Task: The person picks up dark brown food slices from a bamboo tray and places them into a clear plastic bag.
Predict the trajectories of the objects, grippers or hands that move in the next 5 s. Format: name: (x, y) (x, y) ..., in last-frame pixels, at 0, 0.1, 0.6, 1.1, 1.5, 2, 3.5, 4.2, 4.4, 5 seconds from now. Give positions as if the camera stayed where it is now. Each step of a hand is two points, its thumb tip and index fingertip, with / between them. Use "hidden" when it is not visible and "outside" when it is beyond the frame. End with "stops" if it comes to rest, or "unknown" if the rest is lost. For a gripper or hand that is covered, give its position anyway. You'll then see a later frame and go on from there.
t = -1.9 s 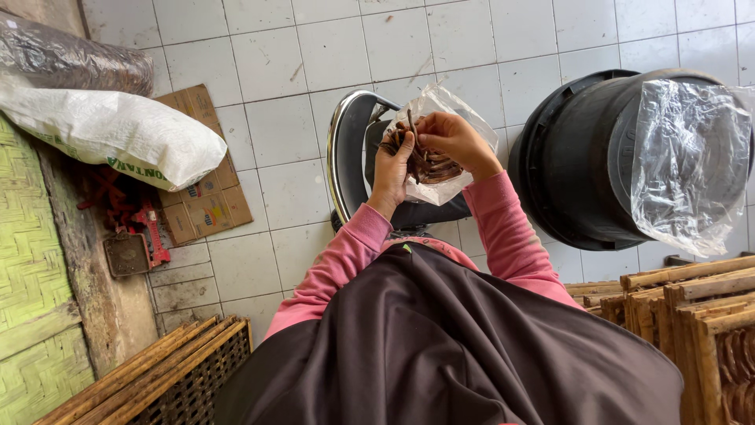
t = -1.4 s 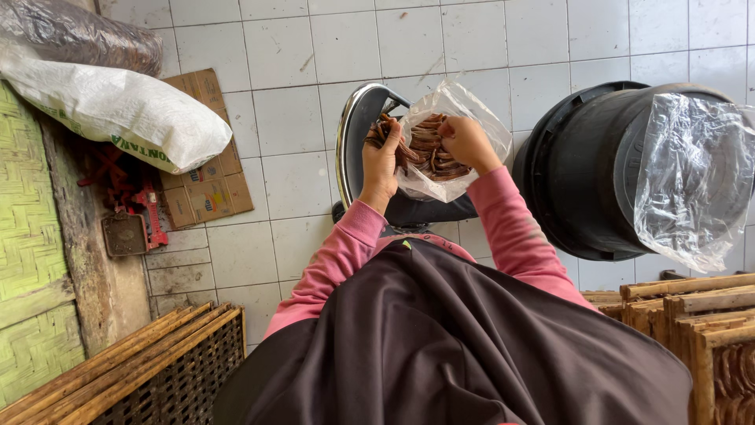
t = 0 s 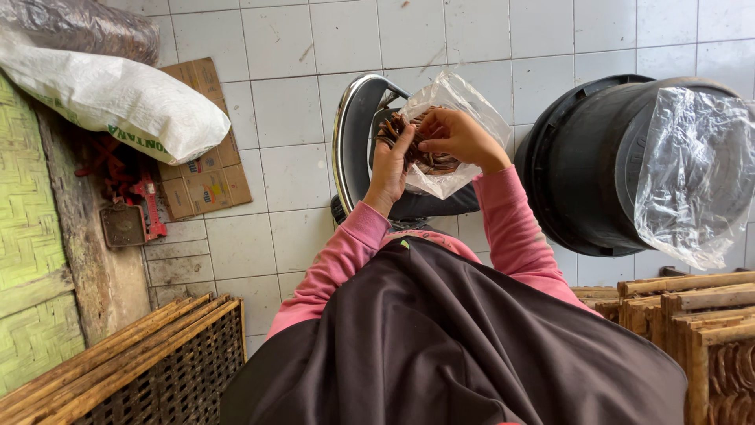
bunch of dark brown food slices: (398, 130) (396, 130) (380, 132) (390, 135) (399, 133) (389, 129) (396, 129) (399, 130) (398, 130) (390, 128)
left hand: (409, 129)/(410, 125) (417, 137)/(409, 124) (398, 132)/(390, 123) (404, 135)/(397, 126) (414, 136)/(411, 128) (405, 130)/(395, 118) (416, 137)/(408, 129) (422, 137)/(409, 121) (417, 134)/(407, 122) (410, 135)/(400, 122)
right hand: (424, 145)/(423, 133) (421, 137)/(419, 127) (428, 145)/(428, 131) (428, 138)/(425, 138) (432, 116)/(428, 122) (456, 140)/(454, 128) (425, 148)/(423, 144) (432, 135)/(428, 127) (441, 138)/(438, 118) (407, 145)/(406, 144)

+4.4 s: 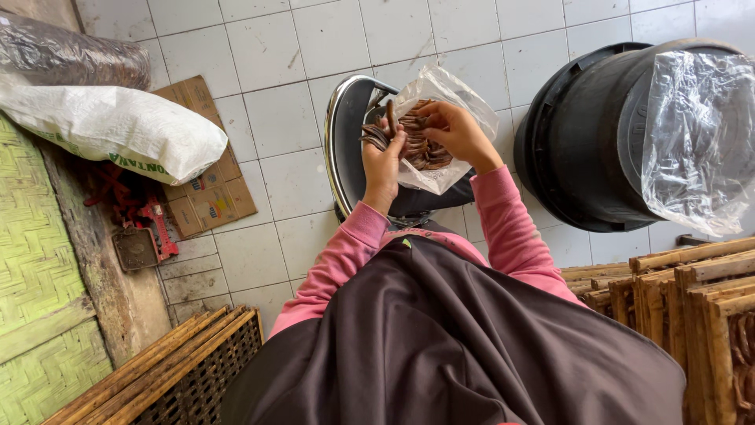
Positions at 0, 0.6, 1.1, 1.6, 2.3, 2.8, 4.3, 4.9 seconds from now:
bunch of dark brown food slices: (381, 130) (373, 129) (381, 132) (365, 132) (379, 144) (366, 127) (359, 131) (380, 140)
left hand: (400, 132)/(389, 120) (393, 133)/(382, 121) (403, 136)/(400, 127) (398, 137)/(373, 127) (398, 155)/(383, 140) (380, 129)/(358, 115) (373, 135)/(363, 122) (396, 142)/(381, 130)
right hand: (424, 134)/(419, 113) (396, 143)/(395, 141) (419, 115)/(411, 115) (418, 139)/(416, 131) (400, 156)/(406, 157) (417, 154)/(414, 146) (425, 161)/(422, 162) (399, 137)/(391, 131)

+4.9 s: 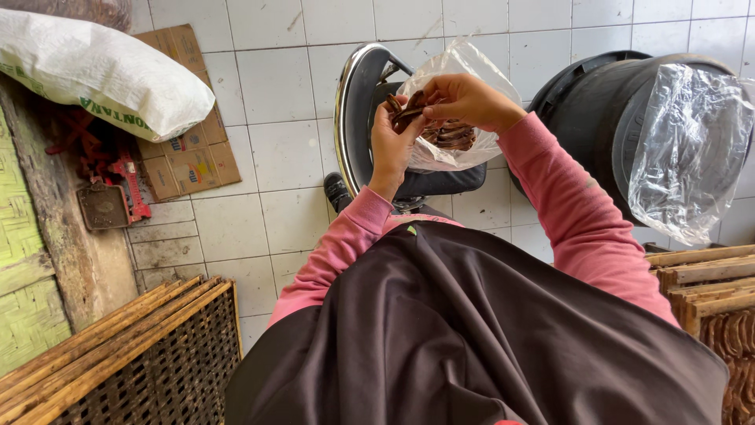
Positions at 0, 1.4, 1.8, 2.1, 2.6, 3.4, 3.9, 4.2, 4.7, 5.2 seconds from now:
bunch of dark brown food slices: (405, 111) (397, 111) (398, 108) (401, 95) (405, 98) (414, 106) (449, 80) hidden hidden hidden
left hand: (422, 115)/(407, 101) (407, 115)/(393, 96) (403, 109)/(395, 92) (399, 108)/(396, 94) (402, 111)/(401, 95) (408, 112)/(414, 97) (437, 119)/(404, 87) (419, 131)/(376, 94) (404, 144)/(387, 100) (403, 142)/(384, 93)
right hand: (428, 108)/(419, 102) (425, 98)/(431, 109) (436, 102)/(429, 94) (429, 135)/(421, 135) (427, 139)/(422, 134) (425, 130)/(421, 131) (450, 86)/(440, 79) (433, 131)/(423, 130) (414, 151)/(421, 143) (404, 145)/(404, 143)

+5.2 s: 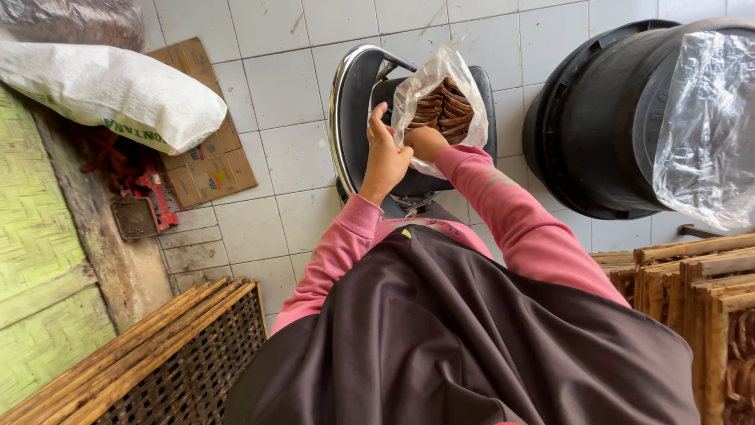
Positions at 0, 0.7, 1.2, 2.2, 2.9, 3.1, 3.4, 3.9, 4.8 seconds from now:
left hand: (405, 149)/(382, 103) (387, 130)/(361, 93) (504, 150)/(519, 130) outside outside outside outside outside outside
right hand: (409, 151)/(409, 148) (446, 141)/(448, 138) (548, 239)/(553, 230) outside outside outside outside outside outside

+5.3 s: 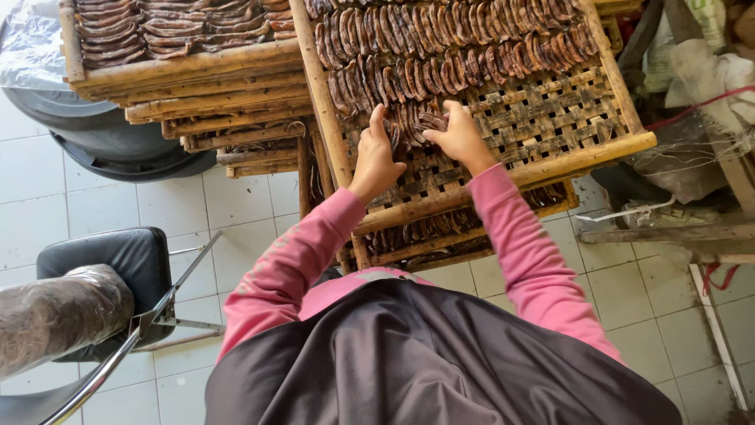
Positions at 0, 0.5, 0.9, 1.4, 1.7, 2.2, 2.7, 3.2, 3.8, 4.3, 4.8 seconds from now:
bunch of dark brown food slices: (412, 123) (407, 133) (400, 140) (394, 163) (375, 178) (261, 288) outside outside outside outside outside
left hand: (400, 168)/(375, 107) (402, 158)/(380, 118) (399, 156)/(379, 127) (393, 137)/(386, 136) (377, 147)/(387, 145) (275, 229)/(287, 213) outside/(33, 416) outside outside outside outside
right hand: (426, 135)/(447, 105) (415, 145)/(430, 121) (406, 145)/(409, 138) (412, 142)/(410, 135) (386, 159)/(388, 145) (300, 241)/(302, 210) outside outside outside outside outside

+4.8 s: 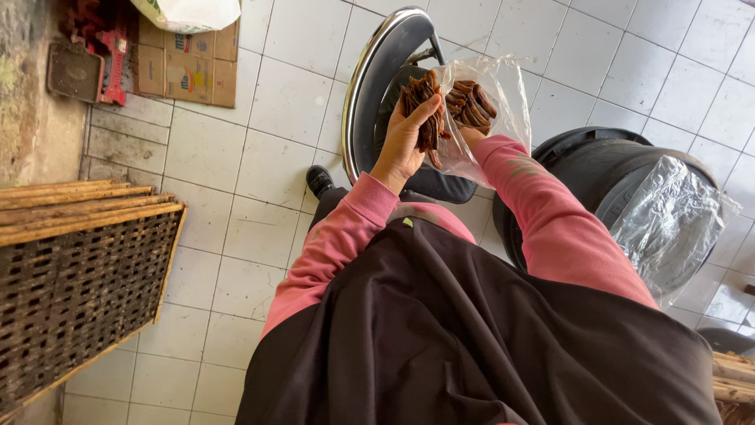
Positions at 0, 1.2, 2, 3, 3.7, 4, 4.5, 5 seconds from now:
bunch of dark brown food slices: (423, 110) (448, 113) (463, 118) (476, 120) (452, 116) (450, 122) (448, 124) (460, 122)
left hand: (434, 99)/(431, 88) (456, 106)/(453, 88) (476, 115)/(472, 108) (493, 115)/(484, 106) (472, 124)/(462, 102) (465, 135)/(450, 112) (462, 141)/(449, 114) (471, 128)/(463, 106)
right hand: (455, 147)/(457, 147) (473, 114)/(472, 98) (454, 140)/(459, 138) (460, 135)/(460, 135) (499, 117)/(491, 106) (455, 132)/(457, 132) (461, 133)/(459, 134) (452, 156)/(452, 138)

